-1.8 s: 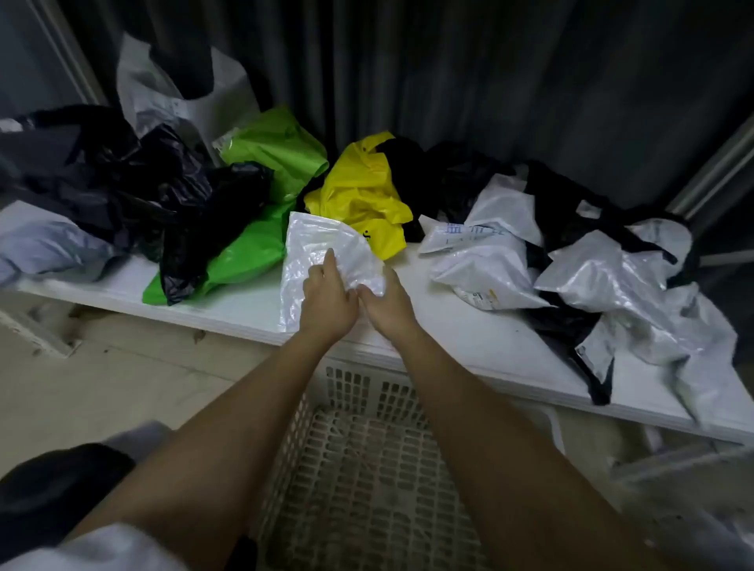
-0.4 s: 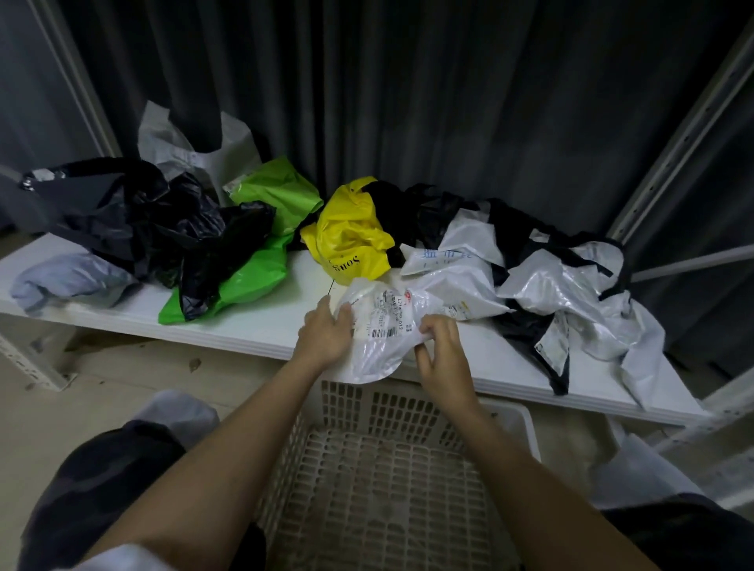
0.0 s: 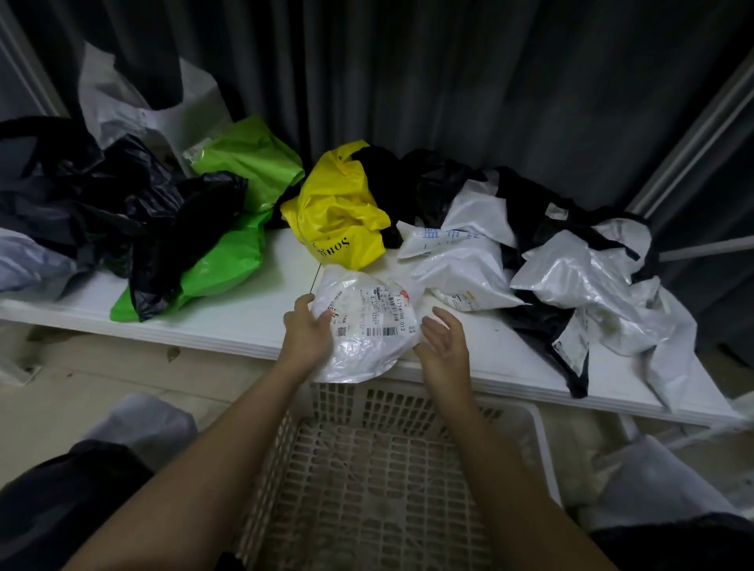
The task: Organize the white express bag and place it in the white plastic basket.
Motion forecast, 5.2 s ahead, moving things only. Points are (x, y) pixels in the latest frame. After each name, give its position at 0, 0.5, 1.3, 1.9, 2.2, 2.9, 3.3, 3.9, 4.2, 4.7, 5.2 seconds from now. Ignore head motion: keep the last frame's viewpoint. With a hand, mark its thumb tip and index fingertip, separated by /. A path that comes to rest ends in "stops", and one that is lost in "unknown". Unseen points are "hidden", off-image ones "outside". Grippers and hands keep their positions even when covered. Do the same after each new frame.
white bubble mailer with red-marked label: (365, 323) (337, 316) (340, 314) (342, 312) (341, 311) (336, 310) (331, 312) (334, 319) (338, 320) (328, 319) (327, 321)
left hand: (326, 307)/(314, 296) (305, 313)/(293, 291) (342, 307)/(335, 286) (344, 301)/(341, 277) (340, 302)/(338, 277) (330, 300)/(326, 277) (325, 303)/(320, 278) (323, 307)/(316, 282) (325, 308)/(319, 284) (326, 311)/(322, 286) (321, 308)/(312, 283)
right hand: (412, 335)/(431, 310) (354, 312)/(359, 278) (351, 314)/(358, 282) (348, 302)/(358, 276) (348, 303)/(357, 277) (341, 303)/(349, 280) (337, 306)/(344, 282) (397, 332)/(400, 309) (411, 339)/(410, 318) (328, 319)/(331, 293) (331, 315)/(341, 288)

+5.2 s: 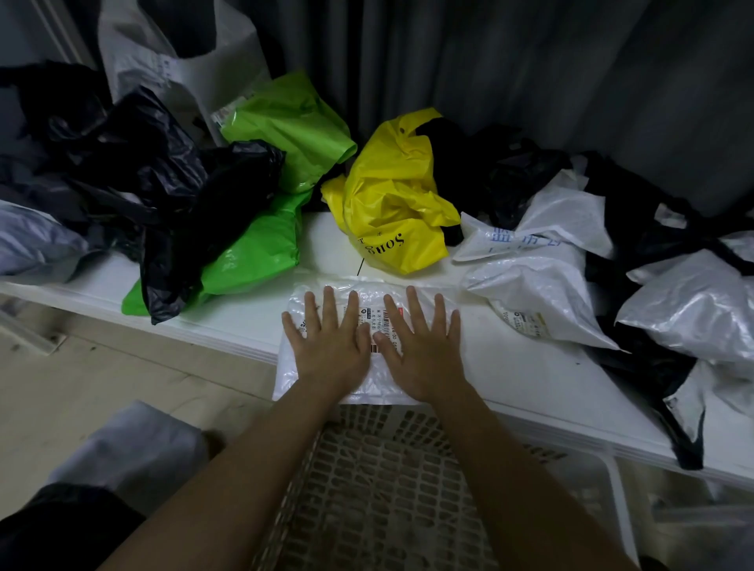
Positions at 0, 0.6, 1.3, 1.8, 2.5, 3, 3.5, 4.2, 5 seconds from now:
white bubble mailer with red-marked label: (370, 334) (381, 331) (385, 328) (385, 334) (394, 338) (382, 336) (378, 341) (428, 347) (327, 358)
white express bag with 936 label: (536, 294) (536, 294) (536, 294) (536, 294) (536, 294) (536, 294) (536, 294) (537, 281) (533, 246)
left hand: (364, 318)/(354, 285) (389, 315)/(386, 277) (387, 321)/(381, 287) (377, 325)/(376, 292) (387, 337)/(382, 302) (374, 365)/(358, 325) (376, 343)/(368, 315) (415, 330)/(408, 303) (399, 259)/(391, 248)
right hand: (378, 332)/(388, 294) (394, 322)/(398, 293) (396, 322)/(397, 288) (389, 339)/(397, 307) (403, 350)/(408, 319) (411, 354)/(414, 324) (382, 339)/(393, 304) (564, 330)/(554, 280) (611, 229)/(619, 193)

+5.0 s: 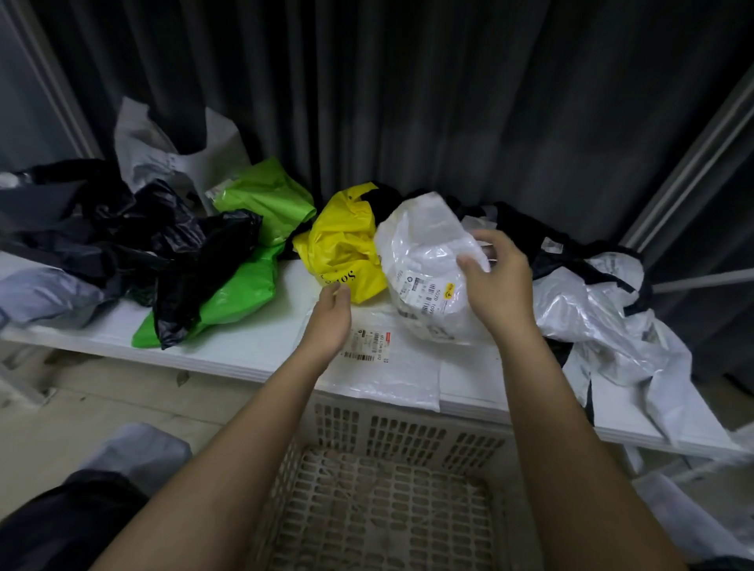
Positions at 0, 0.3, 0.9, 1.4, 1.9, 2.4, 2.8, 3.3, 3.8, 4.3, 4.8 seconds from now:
white express bag with 936 label: (431, 268) (407, 291) (400, 351) (383, 353) (376, 345) (379, 350) (374, 347) (372, 353) (371, 357) (370, 360) (369, 363)
left hand: (343, 283)/(341, 278) (319, 274)/(341, 288) (350, 340)/(348, 347) (330, 285)/(335, 302) (326, 319)/(315, 316) (352, 310)/(352, 281) (372, 334)/(370, 317) (369, 339)/(365, 324) (366, 344)/(364, 315) (365, 348)/(363, 320) (369, 330)/(367, 303)
right hand: (464, 252)/(466, 231) (442, 286)/(451, 275) (432, 335)/(462, 313) (423, 305)/(418, 318) (438, 323)/(432, 333) (412, 315)/(418, 293) (382, 337)/(381, 308) (377, 345)/(380, 316) (374, 346)/(380, 318) (373, 348)/(380, 318) (376, 329)/(379, 304)

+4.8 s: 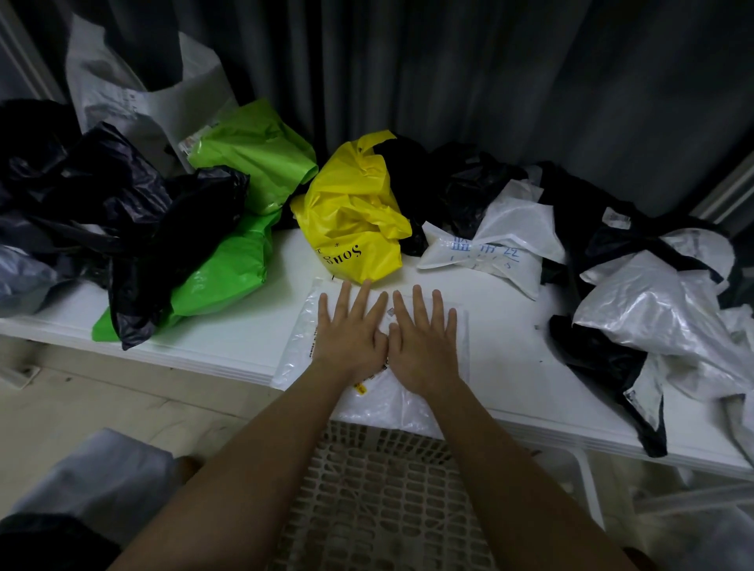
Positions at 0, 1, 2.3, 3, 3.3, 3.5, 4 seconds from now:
white express bag with 936 label: (384, 359) (387, 355) (405, 384) (454, 386) (468, 382) (469, 375) (477, 373)
left hand: (386, 325)/(383, 288) (386, 328)/(383, 295) (365, 351)/(341, 317) (389, 372)/(363, 347) (447, 365)/(438, 334) (444, 362)/(436, 328) (447, 359)/(440, 322)
right hand: (395, 323)/(398, 289) (395, 330)/(396, 299) (410, 387)/(415, 355) (442, 371)/(450, 334) (448, 366)/(458, 324) stops

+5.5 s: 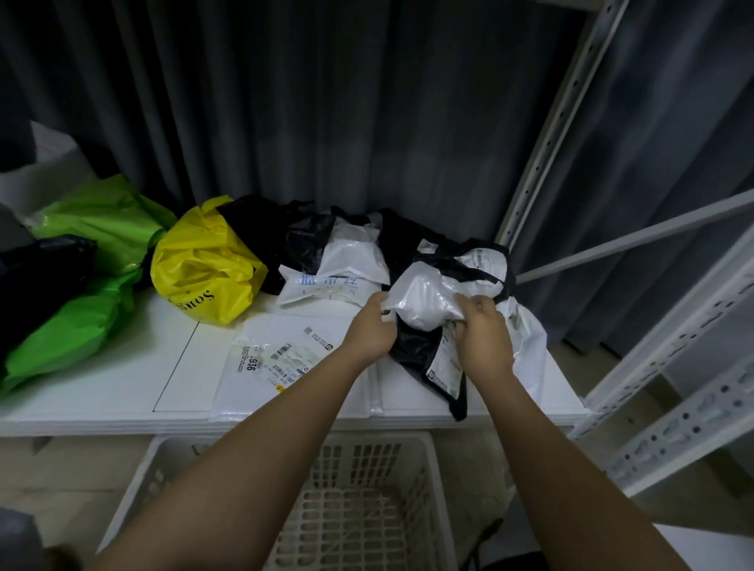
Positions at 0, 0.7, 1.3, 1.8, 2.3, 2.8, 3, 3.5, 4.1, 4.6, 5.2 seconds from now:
glossy translucent white express bag: (424, 297) (315, 287) (295, 343) (294, 354) (294, 355) (285, 361) stops
left hand: (391, 319)/(390, 291) (249, 273)/(261, 271) (243, 319)/(240, 327) (241, 304)/(244, 302) (278, 328)/(281, 318) (275, 348)/(277, 324) (277, 358)/(273, 341) (277, 362)/(273, 347) (275, 350)/(279, 322) stops
right hand: (463, 324)/(458, 295) (362, 266)/(364, 271) (340, 345)/(341, 353) (341, 362)/(346, 359) (301, 343)/(298, 317) (291, 347)/(289, 321) (287, 353)/(288, 325) stops

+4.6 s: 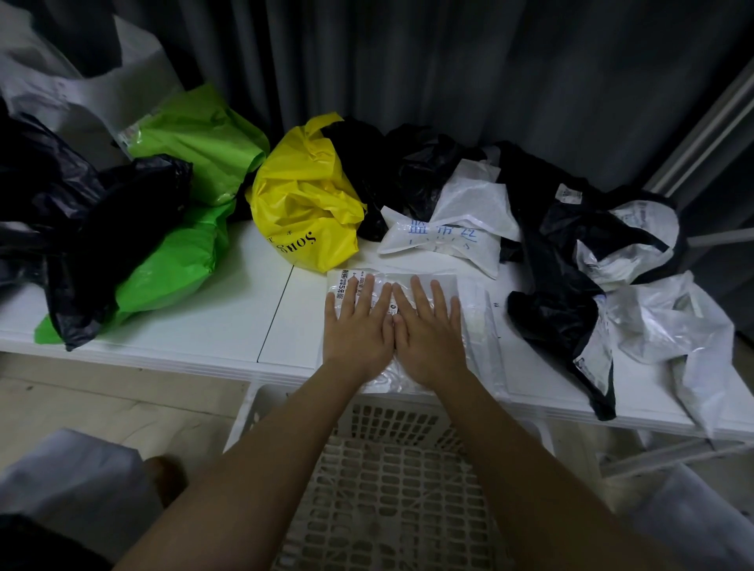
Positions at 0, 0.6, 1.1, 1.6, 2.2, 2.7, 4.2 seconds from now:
left hand: (391, 315)/(387, 278) (390, 318)/(387, 280) (390, 317)/(387, 281) (390, 317)/(386, 283) (391, 318)/(385, 284) (390, 319)/(385, 285) (369, 303)/(344, 286)
right hand: (398, 314)/(396, 280) (396, 316)/(396, 284) (397, 317)/(395, 284) (395, 317)/(396, 286) (398, 319)/(395, 287) (395, 319)/(395, 288) (432, 328)/(455, 285)

